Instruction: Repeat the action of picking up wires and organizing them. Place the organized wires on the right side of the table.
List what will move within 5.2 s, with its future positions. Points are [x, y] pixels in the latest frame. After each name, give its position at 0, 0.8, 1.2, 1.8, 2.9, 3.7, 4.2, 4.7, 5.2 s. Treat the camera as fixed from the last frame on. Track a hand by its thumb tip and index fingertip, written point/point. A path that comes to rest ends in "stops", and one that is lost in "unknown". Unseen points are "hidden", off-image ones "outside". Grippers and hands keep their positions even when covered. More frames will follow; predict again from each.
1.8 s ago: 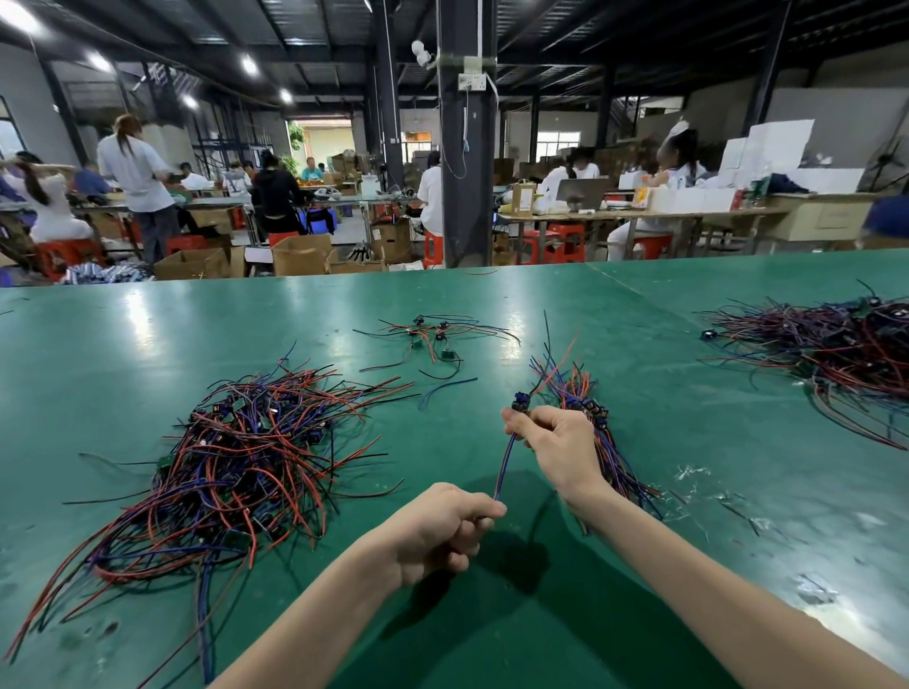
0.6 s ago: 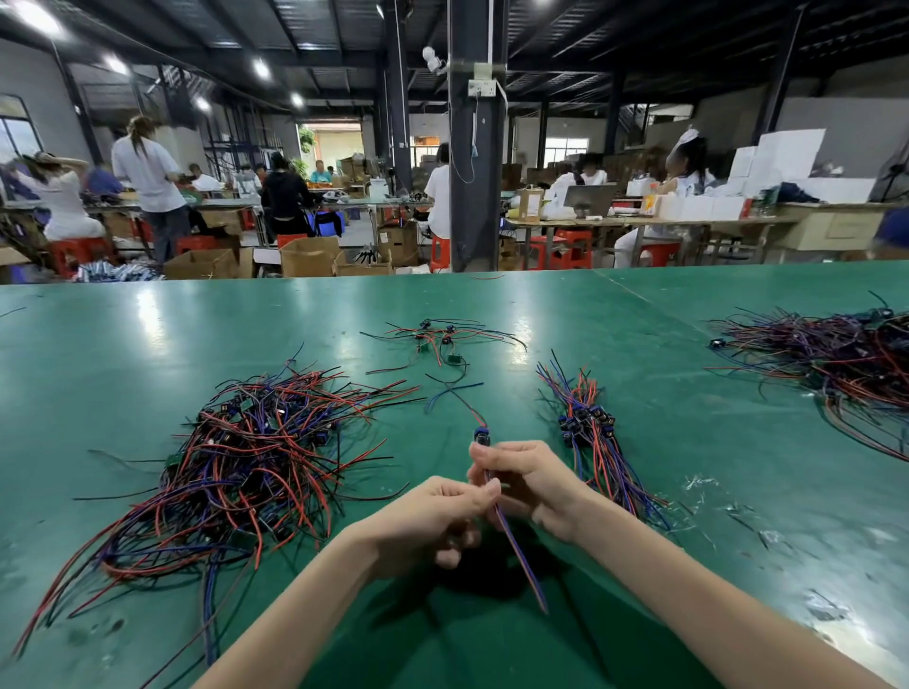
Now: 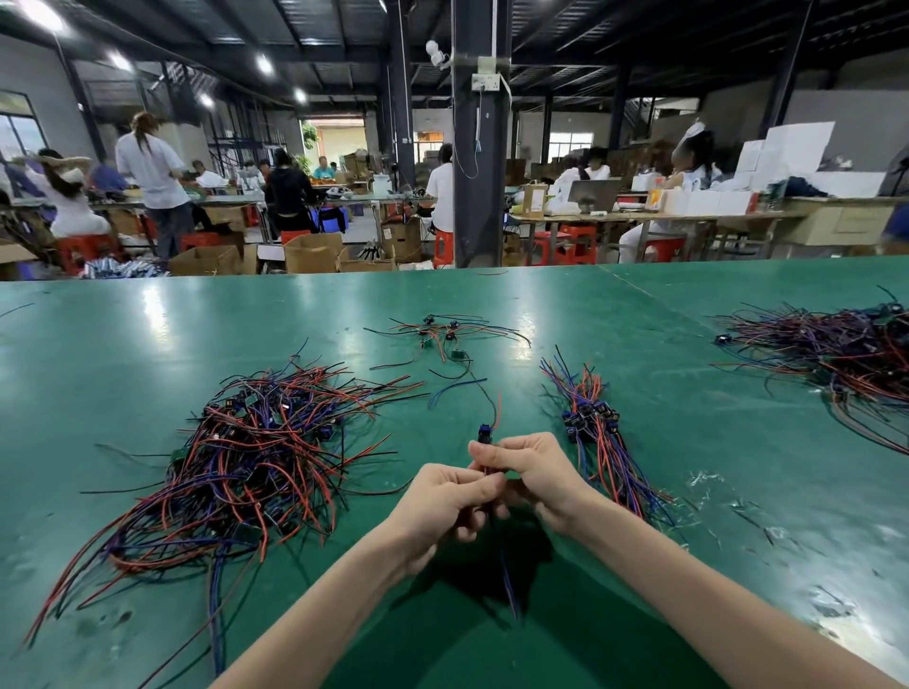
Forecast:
small circuit module with red, black and blue wires: [486, 449] [522, 436] [516, 438] [514, 439] [582, 423] hidden hidden hidden hidden
left hand: [504, 480]/[514, 504] [559, 524]/[570, 547] [560, 525]/[547, 582] [558, 534]/[541, 587] [554, 517]/[569, 557] [413, 424]/[416, 415] [320, 431]/[300, 438] [307, 437]/[295, 434] [287, 388]/[294, 380]
right hand: [465, 448]/[471, 474] [498, 425]/[504, 450] [496, 427]/[500, 450] [497, 428]/[499, 451] [585, 404]/[625, 422] [500, 466]/[515, 474] [480, 460]/[498, 457] [534, 452]/[543, 463] [500, 516]/[511, 517]

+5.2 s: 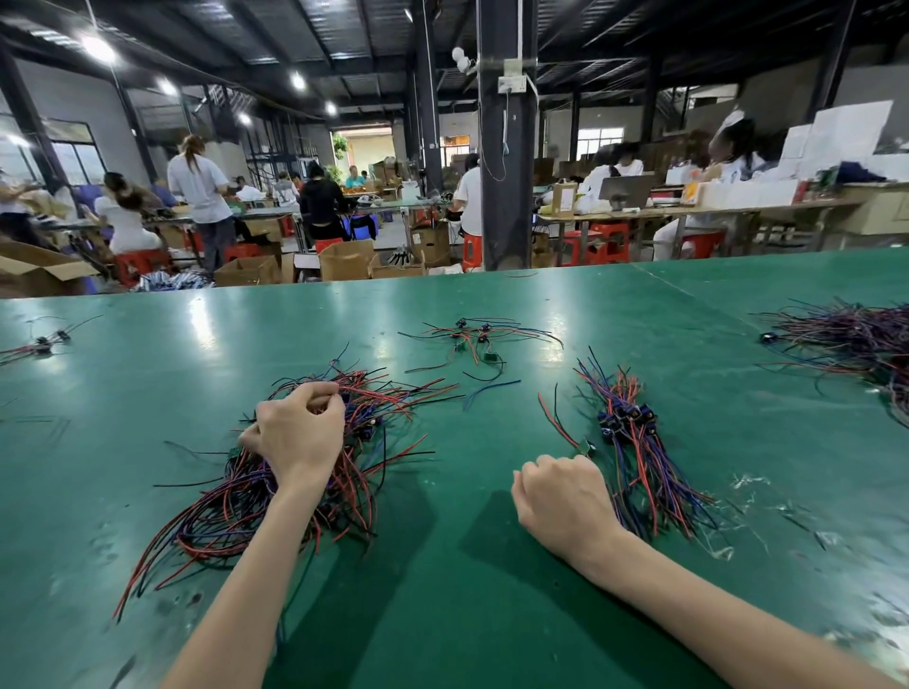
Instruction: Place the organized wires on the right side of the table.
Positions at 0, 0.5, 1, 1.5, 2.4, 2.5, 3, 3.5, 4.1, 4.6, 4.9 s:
small circuit module with red, black and blue wires: hidden hidden hidden hidden hidden hidden [284, 360] [444, 390] [504, 463] [519, 476] [512, 485]
left hand: [331, 391]/[337, 383] [328, 421]/[333, 419] [340, 414]/[324, 423] [305, 396]/[304, 408] [284, 409]/[285, 409] [288, 413]/[289, 413] [288, 333]/[285, 323] [436, 366]/[437, 360] [499, 456]/[506, 451] [523, 460]/[523, 461] [516, 471]/[521, 455]
right hand: [536, 516]/[548, 516] [540, 455]/[566, 452] [547, 456]/[572, 455] [548, 456]/[569, 453] [549, 457]/[565, 458] [549, 457]/[565, 457] [550, 457]/[564, 459] [544, 466]/[554, 464] [513, 453]/[510, 461] [511, 443]/[514, 457] [519, 435]/[505, 452]

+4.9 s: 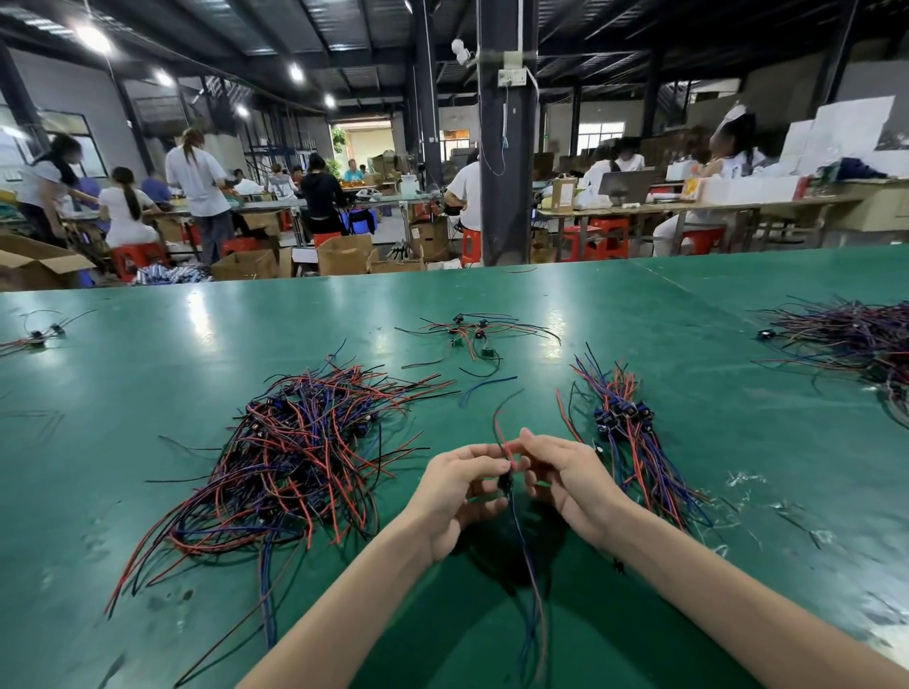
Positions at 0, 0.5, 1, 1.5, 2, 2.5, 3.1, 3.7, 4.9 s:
small circuit module with red, black and blue wires: [507, 483] [501, 480] [515, 492] [518, 495] [516, 500] [516, 502] stops
left hand: [511, 469]/[517, 453] [503, 445]/[501, 458] [505, 453]/[505, 466] [508, 452]/[499, 464] [459, 428]/[451, 442] [444, 424]/[434, 437] [421, 426]/[417, 436] [409, 416]/[413, 442] [411, 425]/[418, 432]
right hand: [515, 433]/[501, 450] [492, 462]/[488, 464] [500, 476]/[491, 485] [498, 480]/[496, 490] [492, 488]/[499, 507] [488, 484]/[487, 509] [489, 494]/[490, 518] stops

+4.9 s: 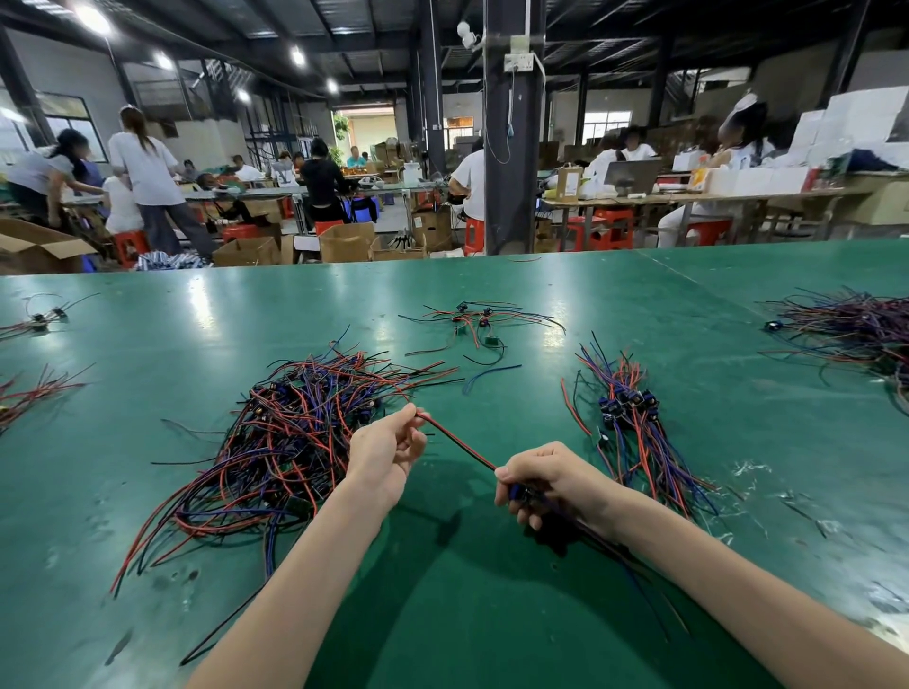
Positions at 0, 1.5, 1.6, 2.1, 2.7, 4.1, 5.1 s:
small circuit module with red, black and blue wires: [520, 493] [519, 485] [520, 483] [516, 483] [515, 490] [514, 494] [539, 432]
left hand: [416, 409]/[423, 416] [490, 432]/[493, 443] [505, 444]/[506, 458] [503, 442]/[501, 455] [432, 408]/[444, 414] [416, 403]/[425, 406] [539, 461]/[543, 468]
right hand: [495, 478]/[499, 503] [496, 460]/[495, 487] [497, 461]/[497, 485] [499, 467]/[499, 483] [491, 470]/[493, 499] [489, 475]/[493, 505] [536, 411]/[525, 419]

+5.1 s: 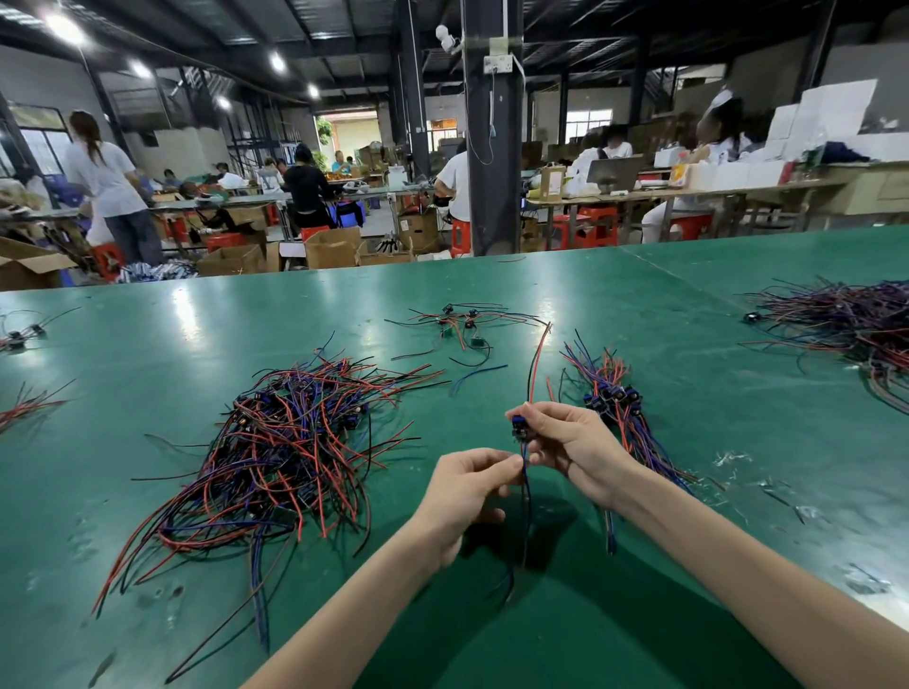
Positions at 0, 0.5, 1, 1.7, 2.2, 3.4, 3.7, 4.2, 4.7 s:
small circuit module with red, black and blue wires: [523, 432] [506, 432] [509, 427] [510, 429] [515, 427] [556, 400] [558, 400] [555, 401] [548, 406]
left hand: [523, 460]/[527, 468] [505, 452]/[515, 453] [512, 453]/[521, 456] [520, 465]/[530, 469] [510, 454]/[519, 467] [564, 488]/[571, 491] [568, 480]/[567, 498] [574, 486]/[571, 494] [568, 481]/[570, 491]
right hand: [519, 412]/[508, 419] [499, 444]/[488, 442] [502, 439]/[493, 442] [499, 446]/[495, 438] [498, 434]/[498, 443] [540, 402]/[547, 415] [541, 402]/[549, 415] [539, 405]/[546, 417] [534, 412]/[542, 427]

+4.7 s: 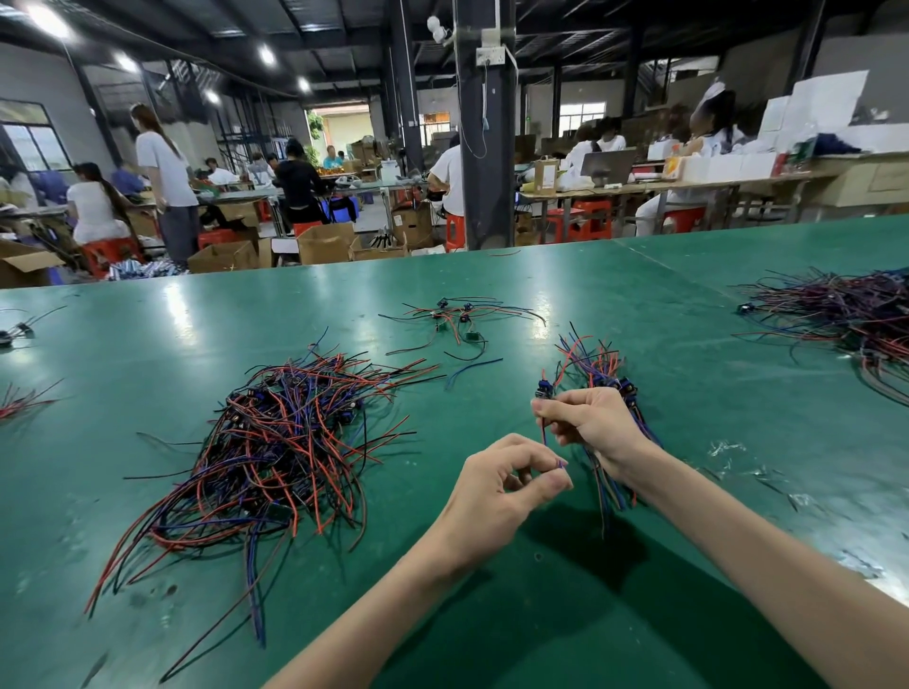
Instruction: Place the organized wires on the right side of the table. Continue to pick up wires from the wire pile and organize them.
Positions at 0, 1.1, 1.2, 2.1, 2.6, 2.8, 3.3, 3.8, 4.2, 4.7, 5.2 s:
small circuit module with red, black and blue wires: [544, 398] [549, 386] [547, 387] [504, 429] [542, 399] [539, 392] [588, 400] hidden hidden hidden hidden
small circuit module with red, black and blue wires: hidden hidden hidden hidden hidden hidden hidden hidden hidden [312, 367] [231, 264]
left hand: [563, 472]/[566, 482] [547, 477]/[544, 526] [522, 439]/[534, 497] [517, 453]/[521, 465] [576, 500]/[575, 520] [579, 502]/[580, 523] [544, 471]/[564, 488] [325, 380]/[340, 375] [315, 392]/[299, 369] [318, 370]/[301, 367] [233, 270]/[234, 270]
right hand: [529, 405]/[538, 419] [533, 389]/[538, 400] [532, 392]/[535, 402] [493, 440]/[501, 446] [526, 408]/[534, 419] [524, 399]/[533, 412] [588, 395]/[599, 409] [615, 411]/[622, 413] [565, 411]/[564, 400] [530, 432]/[543, 432] [543, 426]/[554, 422]

